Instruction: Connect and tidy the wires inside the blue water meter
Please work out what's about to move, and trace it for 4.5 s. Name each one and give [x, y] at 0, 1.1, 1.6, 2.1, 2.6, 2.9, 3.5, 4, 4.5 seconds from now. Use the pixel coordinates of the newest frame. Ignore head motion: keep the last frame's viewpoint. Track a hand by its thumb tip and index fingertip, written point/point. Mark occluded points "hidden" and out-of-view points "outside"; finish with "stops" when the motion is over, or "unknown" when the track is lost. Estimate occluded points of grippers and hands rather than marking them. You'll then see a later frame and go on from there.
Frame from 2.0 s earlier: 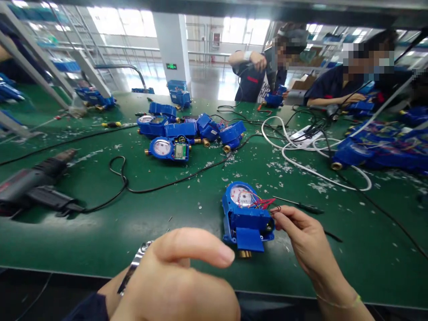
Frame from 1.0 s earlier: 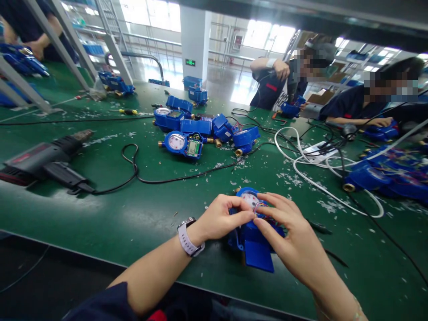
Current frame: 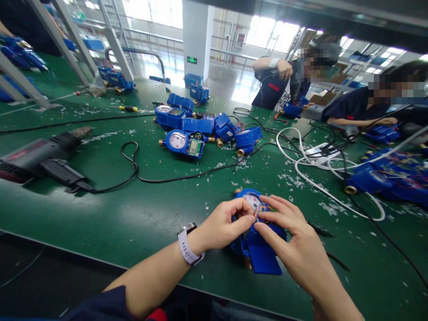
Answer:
left hand: [255, 218]/[249, 221] [254, 222]/[250, 225] [258, 219]/[252, 225] [256, 217]/[252, 224] [257, 213]/[251, 219] [258, 216]/[255, 220] [265, 216]/[258, 223] [264, 215]/[253, 224] [262, 211]/[252, 220]
right hand: [258, 222]/[254, 218] [259, 223]/[260, 234] [262, 224]/[262, 235] [263, 221]/[265, 231] [264, 225]/[265, 233] [266, 227]/[263, 230] [270, 219]/[267, 218] [256, 218]/[252, 216] [259, 214]/[255, 218]

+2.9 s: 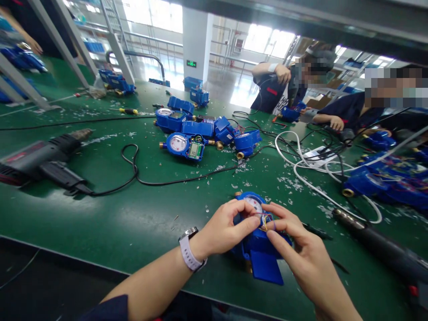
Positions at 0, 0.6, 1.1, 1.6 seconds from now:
right hand: [268, 230]/[264, 234] [271, 223]/[268, 222] [257, 222]/[253, 219] [261, 217]/[256, 221]

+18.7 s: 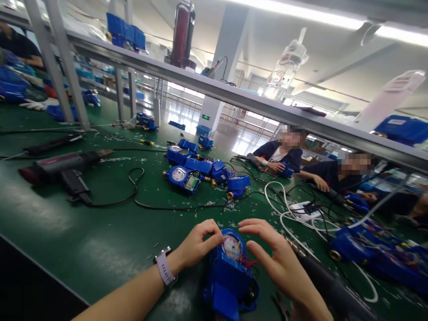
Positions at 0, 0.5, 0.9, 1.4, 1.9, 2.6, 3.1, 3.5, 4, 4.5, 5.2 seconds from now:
blue water meter with open flap: [229, 275] [228, 269] [230, 266] [230, 266] [229, 265] [228, 265] [228, 264] [230, 262] [230, 261] [230, 259] [230, 255]
bundle of thin colored wires: [243, 260] [235, 245] [234, 244] [234, 247] [231, 245] [228, 247] [228, 249] [231, 249] [233, 250] [235, 248] [236, 250]
left hand: [225, 235]/[221, 246] [238, 245]/[232, 250] [236, 237]/[235, 252] [233, 251]/[232, 247] [232, 243]/[227, 247] [229, 246]/[225, 250] [228, 244]/[223, 248] [209, 223]/[212, 232] [215, 219]/[217, 235] [211, 218]/[217, 224] [208, 222]/[204, 241]
right hand: [247, 240]/[239, 233] [236, 245]/[233, 245] [241, 243]/[234, 246] [238, 238]/[239, 247] [233, 244]/[234, 250] [231, 244]/[235, 251] [234, 246]/[237, 249] [237, 246]/[230, 246] [242, 250]/[243, 255] [243, 249]/[245, 250] [244, 250]/[241, 245]

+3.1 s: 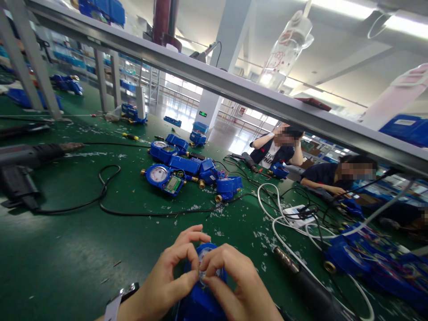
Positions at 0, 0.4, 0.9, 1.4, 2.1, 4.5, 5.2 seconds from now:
blue water meter with open flap: [202, 292] [205, 291] [204, 289] [204, 287] [206, 279] hidden hidden
bundle of thin colored wires: [202, 275] [205, 277] [207, 277] [210, 276] [212, 277] hidden hidden
left hand: [201, 271]/[195, 276] [180, 240]/[183, 251] [183, 238]/[189, 257] [182, 234]/[192, 239] [181, 237]/[175, 262] unknown
right hand: [207, 275]/[209, 283] [211, 276]/[200, 279] [217, 281]/[216, 293] [218, 281]/[218, 287] [221, 280]/[215, 276] unknown

